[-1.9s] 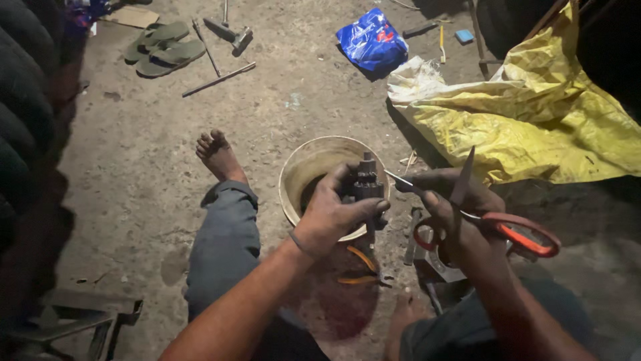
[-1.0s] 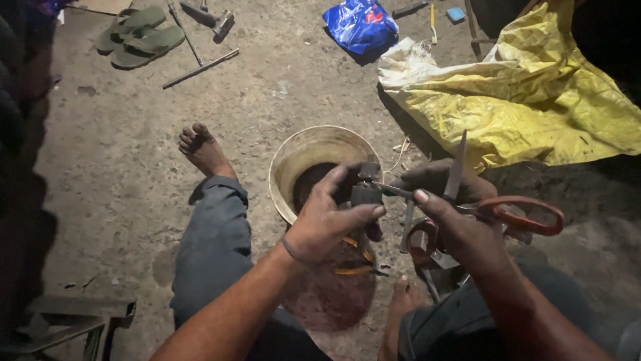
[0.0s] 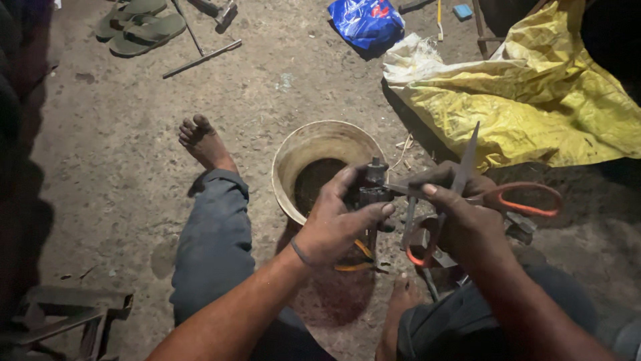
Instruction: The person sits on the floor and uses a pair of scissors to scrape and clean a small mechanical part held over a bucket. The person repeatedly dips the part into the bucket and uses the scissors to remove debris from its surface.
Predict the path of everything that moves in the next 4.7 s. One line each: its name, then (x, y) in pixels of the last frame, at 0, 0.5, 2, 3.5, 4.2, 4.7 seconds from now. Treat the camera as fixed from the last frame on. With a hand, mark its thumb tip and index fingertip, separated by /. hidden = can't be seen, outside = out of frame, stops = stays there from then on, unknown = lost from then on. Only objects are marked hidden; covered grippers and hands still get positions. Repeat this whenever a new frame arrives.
dark metal motor armature: (374, 195) (370, 195) (376, 205) (357, 178) (361, 182) (384, 177)
orange-handled scissors: (457, 199) (452, 199) (466, 197) (423, 190) (411, 187) (495, 154)
left hand: (388, 210)/(384, 173) (387, 206)/(383, 178) (391, 225)/(375, 178) (355, 150)/(366, 147) (355, 153)/(365, 156) (397, 199)/(397, 177)
right hand: (429, 188)/(423, 185) (427, 188)/(415, 185) (441, 192)/(433, 188) (394, 196)/(397, 194) (399, 172)/(392, 195) (463, 150)/(460, 163)

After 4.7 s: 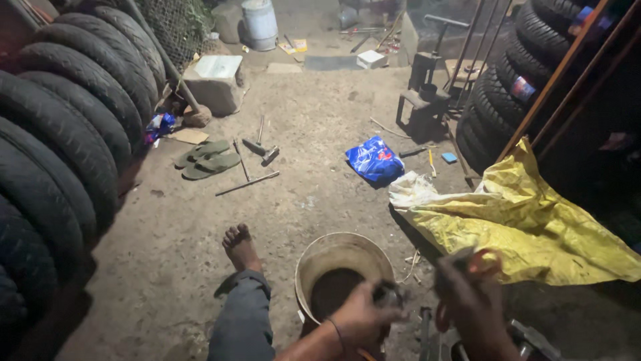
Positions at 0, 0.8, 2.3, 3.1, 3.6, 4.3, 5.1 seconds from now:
dark metal motor armature: (388, 297) (368, 274) (387, 288) (359, 268) (383, 294) (368, 276) (337, 260)
orange-handled scissors: (469, 273) (400, 279) (456, 272) (398, 295) (445, 274) (405, 290) (473, 262)
left hand: (401, 317)/(399, 297) (373, 264)/(377, 262) (387, 288)/(393, 282) (356, 252)/(366, 251) (393, 306)/(391, 286) (370, 268)/(380, 262) (354, 265)/(340, 252)
right hand: (444, 269)/(445, 281) (385, 287)/(394, 286) (437, 263)/(418, 267) (390, 291)/(397, 293) (425, 259)/(418, 264) (401, 286)/(398, 292) (449, 253)/(450, 268)

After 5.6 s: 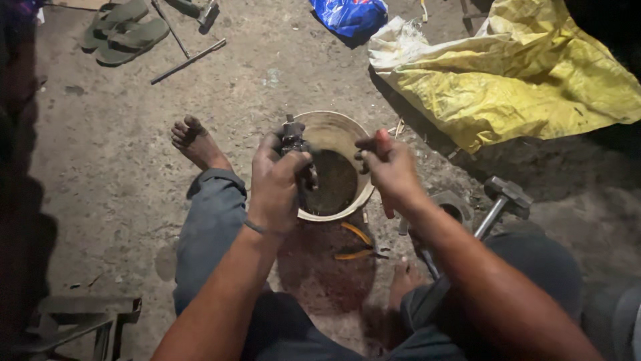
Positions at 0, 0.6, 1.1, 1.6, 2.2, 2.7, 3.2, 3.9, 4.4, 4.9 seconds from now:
dark metal motor armature: (294, 148) (341, 165) (354, 175) (350, 181) (345, 189) (353, 198) (348, 194) (350, 182) (336, 182) (349, 194)
orange-handled scissors: (383, 155) (456, 144) (439, 165) (438, 188) (429, 177) (432, 178) (421, 175) (431, 170) (422, 173) (460, 157)
left hand: (302, 155)/(302, 130) (351, 178)/(349, 150) (363, 185)/(362, 162) (364, 190)/(353, 165) (370, 203)/(359, 169) (375, 210)/(374, 184) (376, 210)/(368, 180) (351, 186)/(355, 158) (319, 170)/(346, 155) (369, 206)/(364, 181)
right hand: (361, 152)/(356, 145) (412, 150)/(405, 141) (397, 167)/(397, 157) (385, 183)/(378, 167) (392, 180)/(396, 171) (397, 179)/(398, 174) (391, 178)/(385, 180) (398, 173)/(393, 161) (389, 186)/(386, 184) (424, 152)/(422, 151)

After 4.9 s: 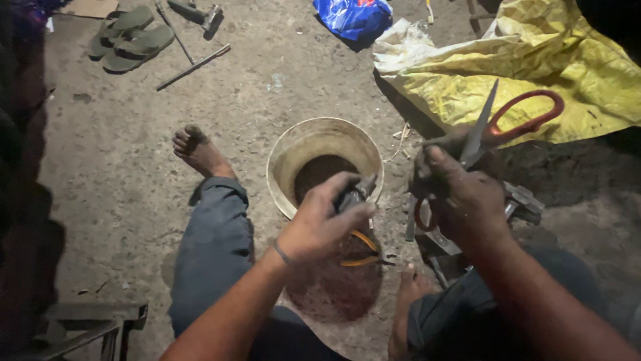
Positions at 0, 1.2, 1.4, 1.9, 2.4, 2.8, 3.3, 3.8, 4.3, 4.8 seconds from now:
dark metal motor armature: (354, 198) (337, 156) (345, 156) (368, 175) (334, 154) (338, 169) (286, 136) (352, 157) (348, 149) (361, 149)
orange-handled scissors: (469, 158) (372, 164) (389, 149) (432, 152) (432, 126) (511, 119) (467, 117) (378, 152) (374, 160) (411, 127)
left hand: (374, 210)/(369, 183) (357, 154)/(349, 141) (362, 158)/(361, 141) (386, 195)/(371, 169) (322, 140)/(336, 141) (360, 181)/(340, 153) (268, 122)/(279, 116) (346, 135)/(358, 135) (365, 145)/(357, 131) (369, 149)/(371, 138)
right hand: (430, 154)/(428, 152) (370, 191)/(370, 161) (394, 178)/(387, 155) (419, 155)/(404, 152) (412, 148)/(405, 146) (485, 125)/(476, 119) (444, 129)/(447, 110) (373, 169)/(370, 151) (376, 169)/(375, 158) (398, 134)/(406, 128)

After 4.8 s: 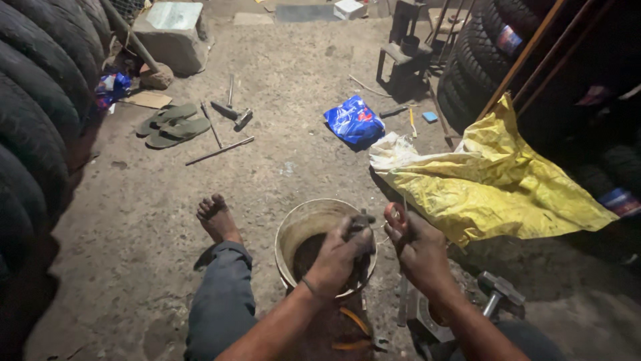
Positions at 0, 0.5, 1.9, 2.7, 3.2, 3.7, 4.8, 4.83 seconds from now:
dark metal motor armature: (362, 236) hidden (294, 223) (336, 233) (344, 249) (351, 253) (336, 243) (331, 240)
orange-handled scissors: (400, 221) (388, 242) (417, 234) (438, 234) (425, 255) (419, 252) (410, 271) (423, 262)
left hand: (368, 235)/(369, 229) (377, 267)/(370, 247) (274, 201)/(296, 203) (343, 242)/(344, 223) (361, 260)/(348, 234) (359, 261)/(354, 242) (354, 248)/(332, 231) (352, 246)/(330, 230)
right hand: (390, 225)/(396, 222) (391, 250)/(380, 233) (408, 228)/(395, 242) (397, 236)/(389, 233) (384, 253)/(383, 247) (382, 252)/(382, 247) (385, 241)/(387, 236) (393, 238)/(394, 234)

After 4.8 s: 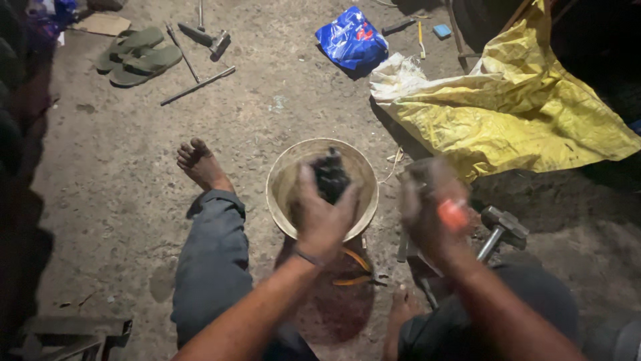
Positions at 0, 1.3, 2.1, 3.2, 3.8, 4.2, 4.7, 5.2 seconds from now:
dark metal motor armature: (332, 178) (353, 200) (334, 192) (339, 199) (338, 205) (336, 207) (345, 217) (349, 219)
orange-handled scissors: (443, 204) (387, 220) (372, 229) (402, 227) (401, 237) (420, 226) (412, 222) (411, 220)
left hand: (357, 185)/(331, 166) (354, 191)/(357, 179) (316, 174)/(336, 169) (324, 177)/(338, 178) (320, 182)/(340, 183) (312, 180)/(343, 186) (324, 187)/(355, 203) (328, 190)/(352, 210)
right hand: (407, 175)/(409, 169) (370, 199)/(376, 189) (362, 231)/(360, 220) (370, 227)/(374, 223) (364, 241)/(369, 232) (375, 221)/(375, 212) (371, 222)/(367, 206) (367, 219)/(366, 211)

